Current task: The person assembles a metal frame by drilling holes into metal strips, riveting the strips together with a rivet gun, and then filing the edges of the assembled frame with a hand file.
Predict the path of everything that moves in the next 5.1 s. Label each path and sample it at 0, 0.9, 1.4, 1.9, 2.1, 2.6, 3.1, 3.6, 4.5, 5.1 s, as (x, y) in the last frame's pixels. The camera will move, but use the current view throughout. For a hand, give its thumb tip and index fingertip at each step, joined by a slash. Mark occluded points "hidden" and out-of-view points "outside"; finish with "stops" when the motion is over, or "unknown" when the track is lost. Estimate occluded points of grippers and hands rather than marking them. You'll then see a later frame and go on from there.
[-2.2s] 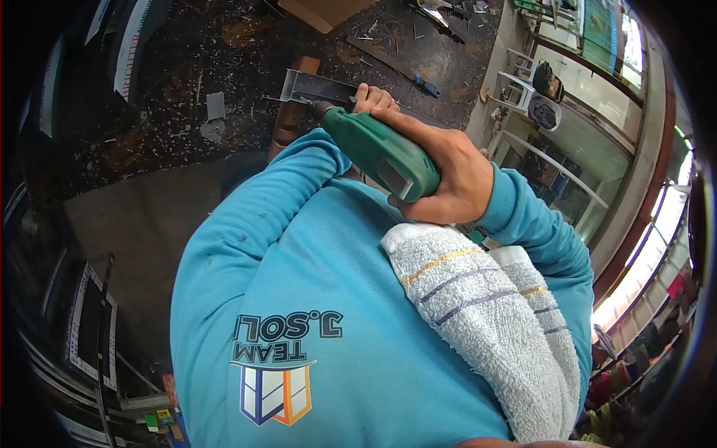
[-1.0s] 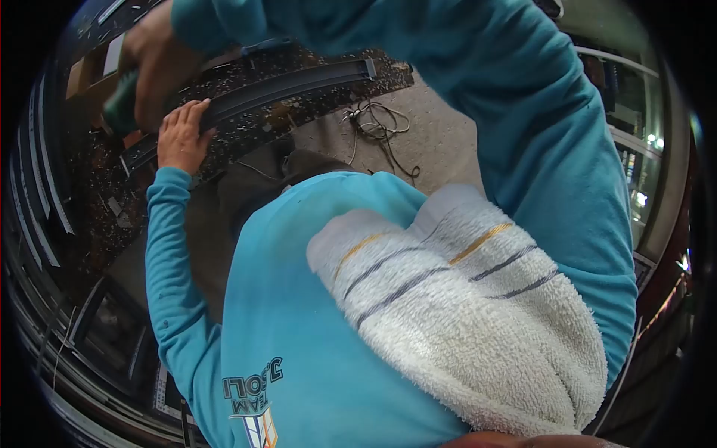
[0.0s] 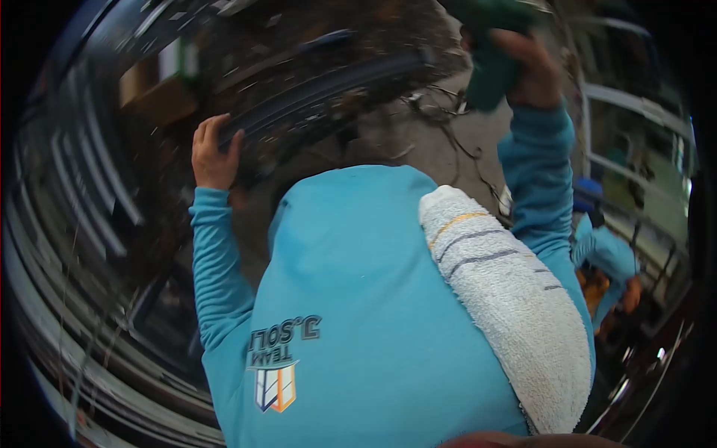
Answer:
green electric drill: (491, 39) (364, 18) stops
long dark metal strip: (319, 90) (283, 112) (283, 110) (287, 108) (290, 106) (291, 103) (312, 90) (246, 117) (308, 88) (316, 91)
small silver metal bracket: (189, 185) (193, 179) (196, 167) (198, 161) (198, 163) (197, 163) (195, 172) (199, 186) (191, 167) (194, 163)
left hand: (232, 134)/(219, 116) (183, 180)/(180, 180) (189, 167)/(187, 172) (193, 167)/(188, 174) (193, 165)/(189, 173) (193, 163)/(189, 173) (198, 167)/(192, 178) (196, 176)/(192, 179) (194, 162)/(190, 161) (196, 159)/(190, 161)
right hand: (495, 31)/outside (255, 128)/(252, 100) (252, 126)/(261, 104) (253, 125)/(263, 104) (253, 125)/(262, 104) (257, 116)/(262, 101) (262, 117)/(260, 101) (262, 115)/(255, 97) (262, 117)/(260, 101) (262, 122)/(262, 102)

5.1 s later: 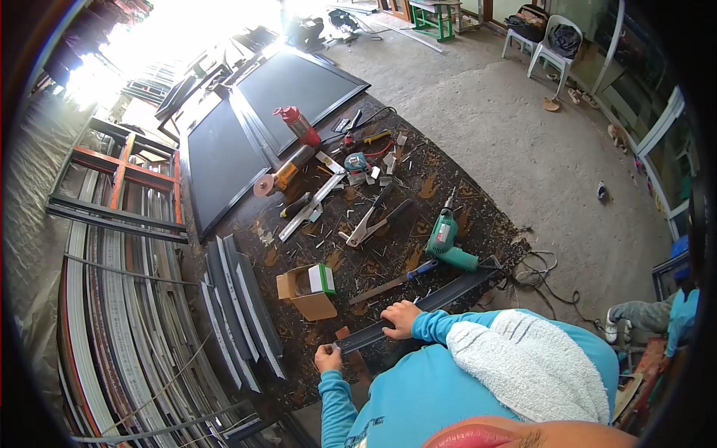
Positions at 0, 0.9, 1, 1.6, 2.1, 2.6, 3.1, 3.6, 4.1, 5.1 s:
long dark metal strip: (421, 308) (418, 316) (417, 314) (419, 315) (420, 316) (421, 316) (424, 311) (417, 313) (384, 329) (386, 332)
right hand: (386, 331)/(385, 316) (403, 340)/(382, 322) (405, 339)/(380, 321) (407, 335)/(378, 317) (407, 339)/(380, 324) (407, 339)/(381, 323) (407, 339)/(383, 321) (406, 340)/(382, 320) (402, 337)/(378, 320) (435, 257)/(451, 213)

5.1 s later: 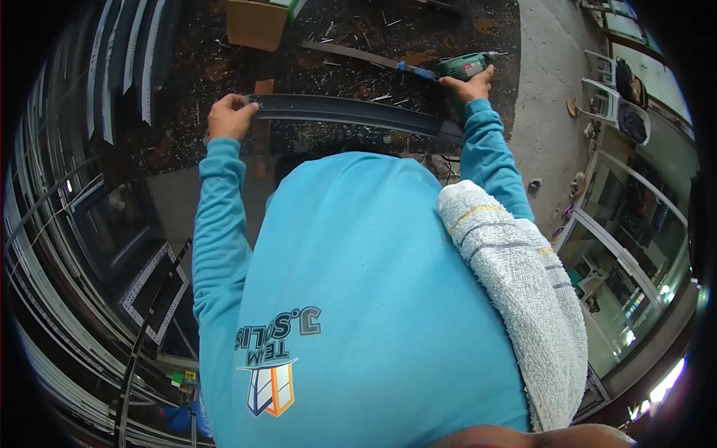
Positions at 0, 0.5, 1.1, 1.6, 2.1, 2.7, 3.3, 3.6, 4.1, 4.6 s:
green electric drill: (465, 69) (390, 92) (261, 112) (262, 107) (268, 108) (306, 110) (277, 138) (278, 141) (260, 157) (258, 158)
long dark metal strip: (358, 113) (340, 112) (276, 111) (273, 109) (268, 111) (292, 107) stops
small silver metal bracket: (251, 102) (251, 101) (252, 100) (252, 100) (251, 102) (245, 99) (244, 103) (227, 101) (252, 131) (252, 131)
left hand: (254, 106)/(245, 104) (254, 105)/(248, 102) (254, 104)/(248, 100) (254, 105)/(250, 102) (253, 105)/(250, 102) (252, 110)/(247, 90) (248, 117)/(252, 91) (223, 105)/(224, 83) (250, 134)/(247, 124) (250, 133)/(248, 127)
right hand: (443, 79)/(493, 66) (423, 161)/(396, 61) (285, 140)/(253, 86) (281, 139)/(253, 83) (282, 140)/(260, 83) (332, 158)/(299, 72) (304, 184)/(268, 104) (306, 189)/(271, 106) (281, 193)/(250, 124) (282, 187)/(242, 128)

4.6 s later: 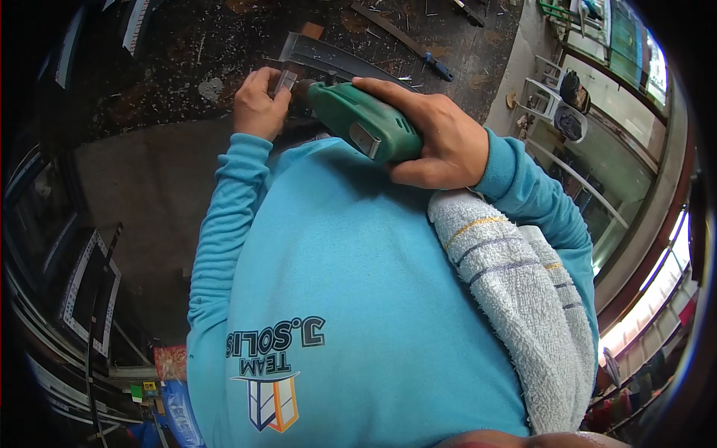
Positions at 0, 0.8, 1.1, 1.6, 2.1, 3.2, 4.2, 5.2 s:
green electric drill: (362, 121) (362, 121) (349, 132) (352, 123) (349, 127) (476, 62) stops
silver hand rivet gun with dark handles: (468, 12) (468, 12) (468, 12) (468, 12) (468, 12) (468, 12) (545, 27) (567, 108)
left hand: (285, 85)/(279, 77) (285, 87)/(279, 80) (285, 87)/(277, 79) (283, 85)/(275, 78) (284, 84)/(276, 77) outside outside outside
right hand: (406, 162)/(362, 81) (398, 157)/(361, 77) (394, 157)/(345, 76) (391, 146)/(349, 73) (396, 148)/(346, 79) (468, 75)/(502, 66) (471, 11)/(470, 5) (521, 107)/(524, 103)

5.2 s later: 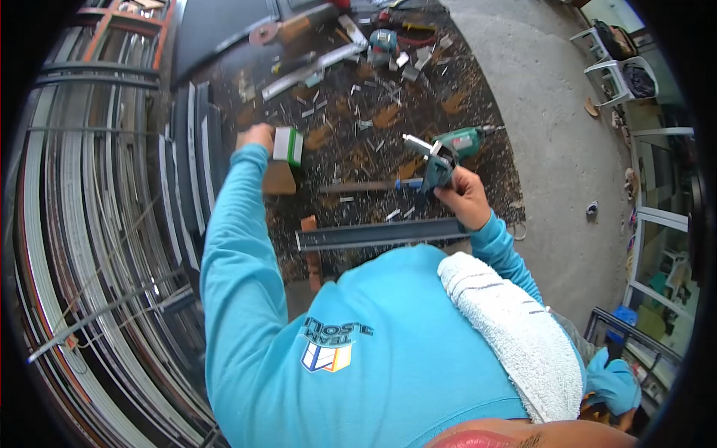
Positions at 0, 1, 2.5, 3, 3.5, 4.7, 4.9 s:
green electric drill: (462, 142) (462, 142) (462, 142) (462, 142) (462, 142) (383, 191) (331, 240)
long dark metal strip: (387, 233) (387, 233) (375, 223) (377, 223) (399, 220) (398, 225) (355, 231)
silver hand rivet gun with dark handles: (437, 165) (394, 205) (349, 236) (335, 236) (341, 186) (353, 191) (353, 191)
left hand: (268, 138)/(267, 137) (329, 203)/(335, 206) (296, 240)/(294, 242) (303, 238)/(297, 234) stops
right hand: (438, 192)/(437, 186) (397, 234)/(392, 220) (355, 247)/(356, 228) (343, 248)/(339, 230) (355, 191)/(334, 178) (392, 233)/(373, 191) (335, 267)/(311, 228)

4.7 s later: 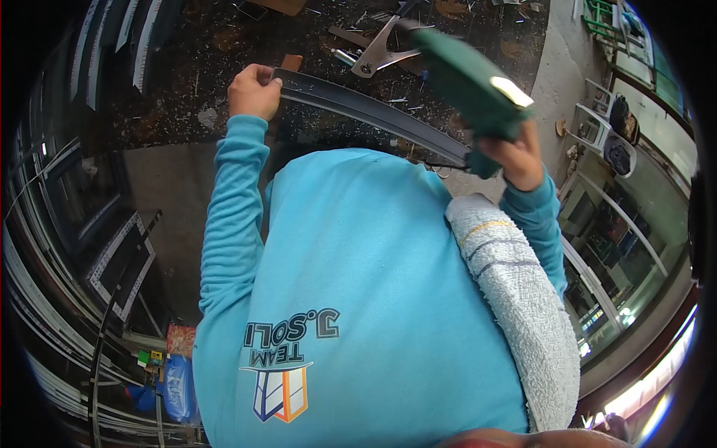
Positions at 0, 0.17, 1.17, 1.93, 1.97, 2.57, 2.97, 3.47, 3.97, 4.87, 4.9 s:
green electric drill: (470, 84) (368, 102) (334, 117) (487, 109) (498, 104) (466, 128) stops
long dark metal strip: (375, 112) (317, 98) (294, 93) (381, 124) (383, 124) (377, 116) (365, 112) (383, 119) (381, 121) (321, 102) (321, 102)
small silver metal bracket: (274, 75) (274, 74) (278, 72) (282, 72) (282, 72) (279, 71) (277, 73) (281, 73) (282, 71) (287, 67) (286, 66)
silver hand rivet gun with dark handles: (381, 54) (381, 54) (381, 54) (381, 54) (381, 54) (381, 54) (381, 54) (381, 50) (389, 70) (335, 100) (335, 99)
right hand: (486, 145)/(484, 83) (395, 148)/(378, 69) (362, 158)/(338, 81) (477, 150)/(501, 83) (487, 145)/(514, 82) (398, 141)/(393, 100) (381, 135)/(360, 111) (413, 54)/(382, 21) (422, 97)/(392, 79) (319, 122)/(335, 115) (318, 121)/(334, 114)

